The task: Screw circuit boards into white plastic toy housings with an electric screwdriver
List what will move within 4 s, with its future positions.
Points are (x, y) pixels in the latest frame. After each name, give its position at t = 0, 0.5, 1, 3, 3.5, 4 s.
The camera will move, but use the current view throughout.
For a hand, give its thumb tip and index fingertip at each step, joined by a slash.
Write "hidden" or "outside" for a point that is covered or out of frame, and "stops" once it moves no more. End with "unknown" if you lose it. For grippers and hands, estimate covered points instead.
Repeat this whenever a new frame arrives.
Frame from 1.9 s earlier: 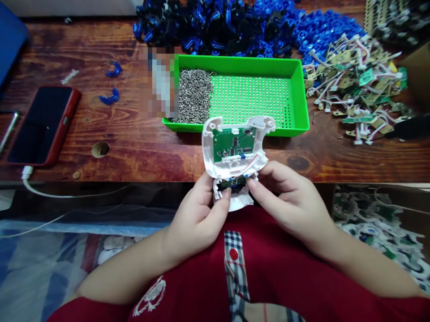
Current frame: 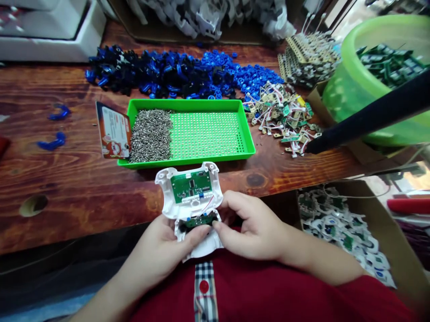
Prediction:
white plastic toy housing with circuit boards: (193, 210) (205, 212) (203, 206) (207, 206) (207, 206) (203, 204)
black electric screwdriver: (380, 115) (358, 100) (345, 91) hidden (305, 136) (299, 66)
left hand: (213, 227)/(209, 206) (223, 225)/(220, 219) (219, 215)/(223, 210) (220, 215)/(219, 193) (219, 216)/(221, 197) (217, 216)/(219, 194)

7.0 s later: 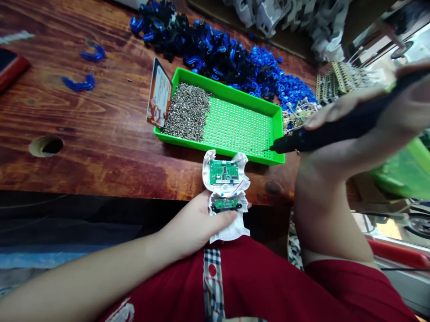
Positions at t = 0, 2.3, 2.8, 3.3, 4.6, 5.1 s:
black electric screwdriver: (359, 118) hidden hidden (374, 108) hidden hidden
left hand: (243, 213)/(247, 200) (242, 215)/(244, 206) (243, 213)/(244, 199) (244, 216)/(242, 192) (244, 214)/(245, 179) (249, 210)/(253, 184)

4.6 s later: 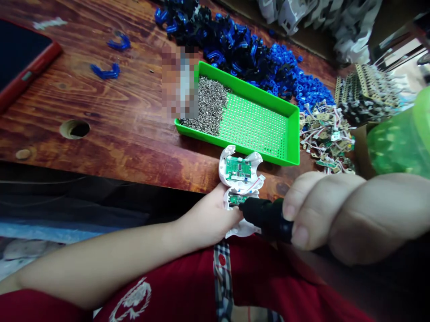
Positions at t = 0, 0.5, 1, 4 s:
black electric screwdriver: hidden hidden (395, 146) (403, 110)
left hand: (256, 210)/(258, 176) (261, 207)/(267, 181) (257, 206)/(258, 205) (254, 207)/(251, 182)

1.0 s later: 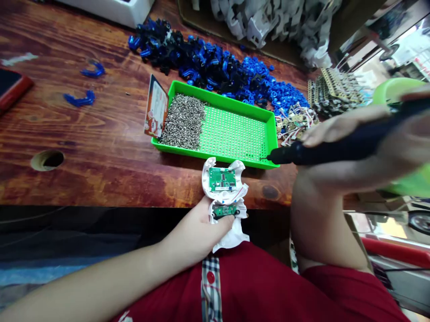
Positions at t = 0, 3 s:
black electric screwdriver: (356, 143) (356, 111)
left hand: (242, 215)/(244, 213) (240, 216)/(237, 190)
right hand: (403, 108)/(399, 99) (348, 98)/(343, 94)

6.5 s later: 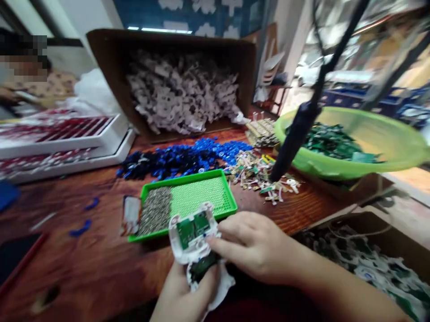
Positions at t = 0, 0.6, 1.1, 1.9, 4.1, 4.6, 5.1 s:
white plastic toy housing with circuit boards: (200, 253) (193, 264) (198, 260) (214, 264) hidden hidden hidden
white plastic toy housing: hidden hidden hidden hidden (199, 120) (200, 145) (201, 187)
left hand: (216, 259)/(206, 239) (212, 272)/(205, 238) (216, 284)/(208, 250) (214, 292)/(217, 264) (197, 124)/(194, 122) unknown
right hand: (224, 257)/(210, 244) (213, 274)/(198, 262) (213, 268)/(201, 270) (237, 259)/(228, 258) unknown

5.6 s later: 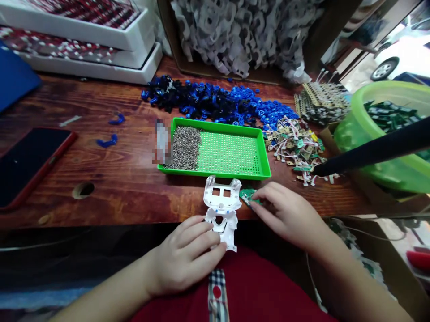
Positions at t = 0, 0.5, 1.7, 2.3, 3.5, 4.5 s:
white plastic toy housing: (222, 213) (220, 213) (220, 227) (225, 241) (215, 232) (201, 223)
green circuit board: (249, 196) (249, 196) (221, 203) (225, 218) (216, 211) (200, 195)
left hand: (212, 249)/(225, 249) (217, 273)/(203, 209) (217, 206)/(214, 189) (234, 237)/(225, 209) (219, 216)/(211, 197) (206, 227)/(207, 201)
right hand: (252, 203)/(251, 200) (261, 213)/(257, 208) (227, 216)/(226, 216) (238, 234)/(233, 229) (228, 213)/(230, 210) (239, 115)/(241, 111)

